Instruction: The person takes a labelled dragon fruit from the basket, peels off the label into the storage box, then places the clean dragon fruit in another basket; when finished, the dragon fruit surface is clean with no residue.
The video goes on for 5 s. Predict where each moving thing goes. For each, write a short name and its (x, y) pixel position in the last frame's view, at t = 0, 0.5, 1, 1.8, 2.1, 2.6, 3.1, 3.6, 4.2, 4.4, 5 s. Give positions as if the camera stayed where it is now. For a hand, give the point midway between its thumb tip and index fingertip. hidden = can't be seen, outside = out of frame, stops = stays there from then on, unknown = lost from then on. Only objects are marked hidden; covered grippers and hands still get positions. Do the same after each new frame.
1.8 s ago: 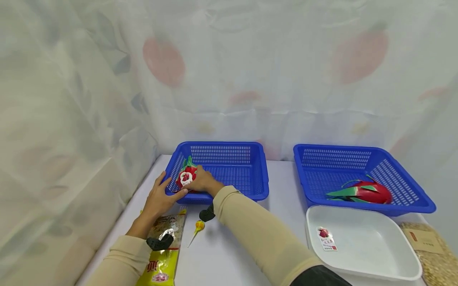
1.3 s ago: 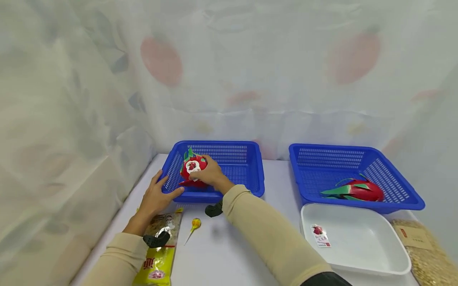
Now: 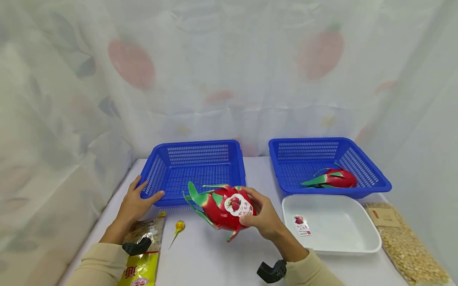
red dragon fruit: (225, 208) (234, 233) (236, 231) stops
white and red fruit label sticker: (238, 206) (244, 232) stops
left hand: (147, 187) (147, 186) (147, 185) (142, 172) (151, 172) (176, 196) (207, 221) (229, 229) (236, 233) stops
right hand: (233, 203) (238, 228) (241, 228) (242, 227) (242, 228) (242, 228) (243, 228) (243, 227) (243, 228) (242, 226) (239, 215)

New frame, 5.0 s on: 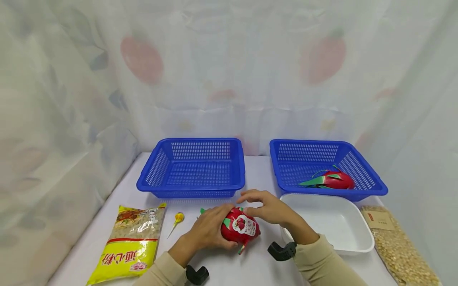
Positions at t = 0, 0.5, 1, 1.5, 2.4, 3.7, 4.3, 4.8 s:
white and red fruit label sticker: (244, 226) (245, 225) (245, 226) (248, 223) (297, 202) (318, 220) stops
right hand: (236, 209) (231, 222) (234, 223) (238, 223) (295, 197) (315, 216) (314, 222) (316, 213)

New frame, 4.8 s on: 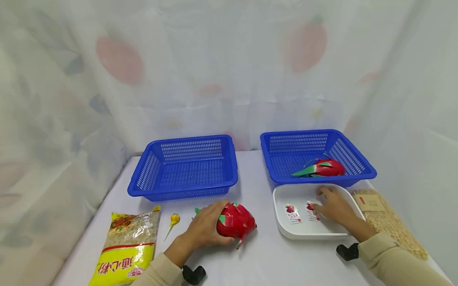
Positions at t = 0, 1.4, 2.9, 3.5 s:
red dragon fruit: (233, 221) (233, 222) (250, 196) (267, 164)
left hand: (227, 221) (228, 224) (244, 198) (262, 164)
right hand: (310, 202) (361, 151) (351, 171) (350, 171)

